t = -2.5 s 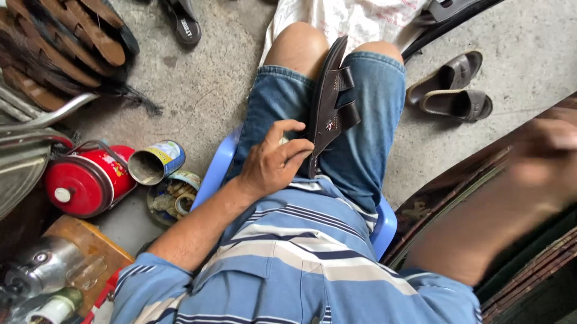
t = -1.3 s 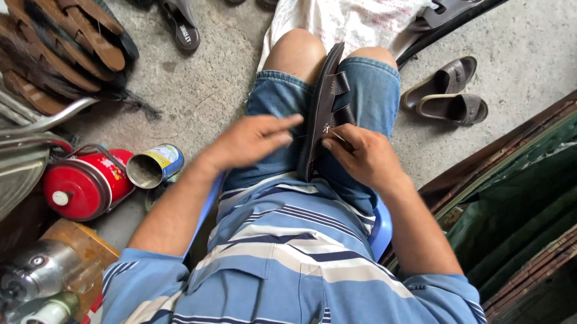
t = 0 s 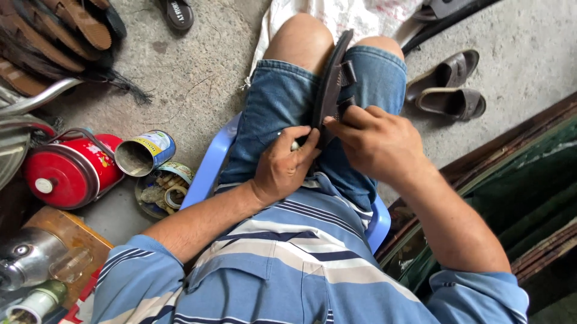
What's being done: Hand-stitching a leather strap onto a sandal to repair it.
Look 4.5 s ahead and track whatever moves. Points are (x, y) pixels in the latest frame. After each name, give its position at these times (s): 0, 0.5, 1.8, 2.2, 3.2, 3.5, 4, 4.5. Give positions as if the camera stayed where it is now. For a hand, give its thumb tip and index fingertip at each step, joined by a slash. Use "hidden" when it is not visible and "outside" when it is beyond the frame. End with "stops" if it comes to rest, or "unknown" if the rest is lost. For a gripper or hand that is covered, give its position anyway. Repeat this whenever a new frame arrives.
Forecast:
dark brown leather sandal: (332, 95) (334, 102) (340, 107) (340, 105) (336, 105) (339, 105) (340, 112) (340, 105)
metal stitching awl: hidden (324, 128) (362, 147) (357, 143) (346, 134) (365, 123) (360, 137) (336, 128)
thin dark thread: hidden (301, 137) hidden hidden hidden (319, 133) hidden hidden
left hand: (316, 151)/(319, 133) (275, 143)/(276, 141) (336, 140)/(338, 134) (326, 141)/(327, 141) (303, 143)/(309, 130) (257, 147)/(278, 161) (302, 138)/(311, 126) (324, 147)/(328, 127)
right hand: (345, 132)/(332, 129) (346, 142)/(335, 132) (366, 160)/(362, 113) (334, 151)/(337, 157) (341, 141)/(341, 131) (343, 127)/(343, 120) (342, 138)/(340, 130) (357, 136)/(339, 124)

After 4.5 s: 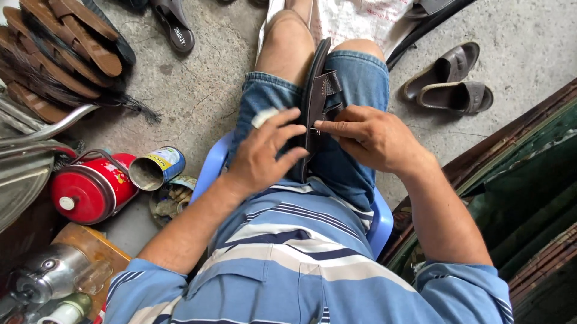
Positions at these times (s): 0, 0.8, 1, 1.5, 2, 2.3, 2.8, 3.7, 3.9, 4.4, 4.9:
metal stitching awl: (316, 129) (312, 126) (311, 128) (308, 133) (357, 141) (354, 139) (321, 137) (337, 123) (339, 121) (338, 134) (315, 124)
left hand: (306, 148)/(308, 128) (311, 149)/(311, 130) (303, 151)/(307, 135) (291, 137)/(301, 127) (306, 149)/(312, 119) (324, 148)/(325, 122) (306, 152)/(310, 147) (285, 157)/(297, 164) (275, 143)/(287, 140) (275, 132)/(291, 119) (312, 151)/(305, 114)
right hand: (337, 135)/(317, 125) (327, 127)/(316, 124) (320, 130)/(315, 126) (322, 139)/(313, 131) (380, 133)/(359, 115) (370, 136)/(347, 114) (321, 143)/(324, 133) (329, 126)/(325, 119) (326, 121)/(324, 117) (324, 136)/(321, 125) (340, 130)/(318, 120)

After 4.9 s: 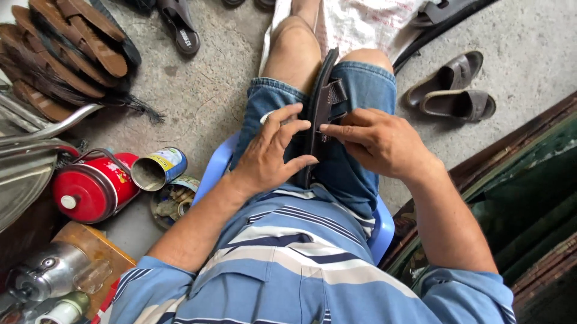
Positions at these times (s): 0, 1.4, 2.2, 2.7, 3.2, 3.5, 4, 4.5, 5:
metal stitching awl: (319, 131) hidden hidden (352, 145) (344, 124) (341, 128) (322, 143) (326, 138) (329, 133)
thin dark thread: hidden hidden hidden hidden hidden (318, 138) (310, 140) (303, 141) (296, 143)
left hand: (315, 158)/(309, 122) (313, 158)/(315, 139) (298, 150)/(319, 126) (323, 149)/(325, 131) (310, 141)/(311, 134) (310, 141)/(313, 133) (309, 154)/(309, 150) (306, 158)/(307, 153) (282, 160)/(286, 160)
right hand: (344, 138)/(322, 128) (331, 136)/(322, 133) (333, 145)/(315, 133) (370, 148)/(346, 126) (325, 137)/(319, 116) (324, 135)/(324, 129) (325, 145)/(326, 139) (523, 108)/(518, 96) (324, 133)/(322, 129)

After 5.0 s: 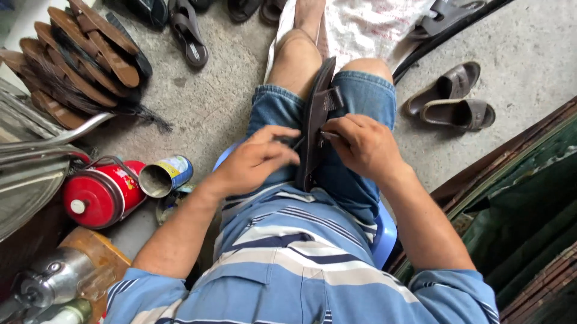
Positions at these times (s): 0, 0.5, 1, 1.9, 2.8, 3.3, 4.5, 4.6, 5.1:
metal stitching awl: (330, 134) (329, 137) (317, 131) hidden (301, 132) hidden (314, 149) (315, 147) (324, 138)
left hand: (284, 159)/(288, 159) (296, 147)/(300, 132) (250, 111)/(252, 98) (310, 149)/(311, 134) (276, 151)/(284, 146) (290, 146)/(313, 123) (306, 158)/(308, 153) (305, 158)/(307, 153) (284, 148)/(289, 127)
right hand: (325, 135)/(323, 130) (325, 130)/(320, 127) (337, 139)/(322, 129) (338, 137)/(320, 130) (326, 145)/(310, 134) (327, 150)/(308, 133) (321, 155)/(322, 144) (328, 153)/(329, 144) (354, 130)/(347, 112)

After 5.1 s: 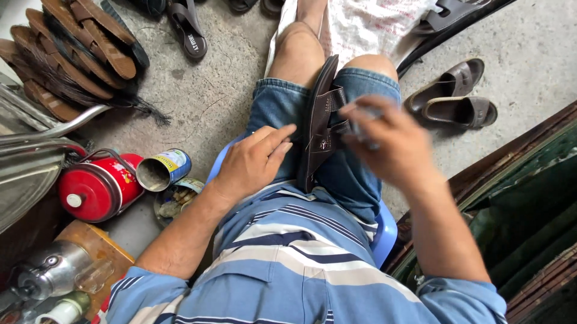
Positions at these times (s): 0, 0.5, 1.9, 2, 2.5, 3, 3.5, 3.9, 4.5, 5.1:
metal stitching awl: (329, 137) (339, 128) hidden hidden (310, 129) (311, 130) (333, 136) (353, 142) (342, 138) (343, 128)
left hand: (287, 147)/(293, 126) (286, 155)/(296, 124) (313, 150)/(312, 133) (313, 148)/(312, 132) (308, 152)/(309, 136) (294, 141)/(299, 132) (299, 139)/(322, 120) (326, 140)/(328, 131) (311, 144)/(311, 140) (305, 150)/(307, 139)
right hand: (359, 130)/(353, 111) (328, 127)/(325, 121) (345, 141)/(320, 128) (342, 138)/(323, 131) (333, 134)/(323, 128) (334, 138)/(318, 127) (369, 143)/(339, 124) (363, 157)/(353, 110) (327, 143)/(327, 145) (537, 86)/(512, 87)

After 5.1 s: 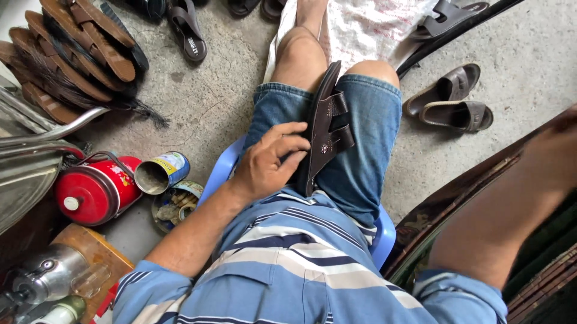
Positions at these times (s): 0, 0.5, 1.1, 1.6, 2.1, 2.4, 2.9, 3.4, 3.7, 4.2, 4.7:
dark brown leather sandal: (325, 128) (323, 126) (322, 127) (322, 122) (324, 121) (324, 117) (320, 121) (320, 122) (321, 123) (323, 115) (322, 121)
metal stitching awl: (343, 131) (343, 123) (347, 138) (320, 129) (321, 129) (318, 128) stops
left hand: (305, 152)/(308, 141) (267, 155)/(279, 162) (259, 123)/(269, 125) (314, 151)/(310, 127) (313, 150)/(312, 131) (316, 150)/(316, 130) (288, 149)/(292, 141) (299, 131)/(299, 113) (295, 145)/(325, 116) (312, 141)/(304, 127) (305, 140)/(312, 121)
right hand: (534, 91)/(510, 92) (336, 124)/(332, 115) (343, 144)/(344, 129) (339, 134)/(326, 124) (345, 133)/(324, 124) (343, 133)/(327, 128) (335, 136)/(325, 128) (333, 137)/(318, 126) (341, 142)/(321, 124) (331, 133)/(319, 125) (334, 138)/(321, 127)

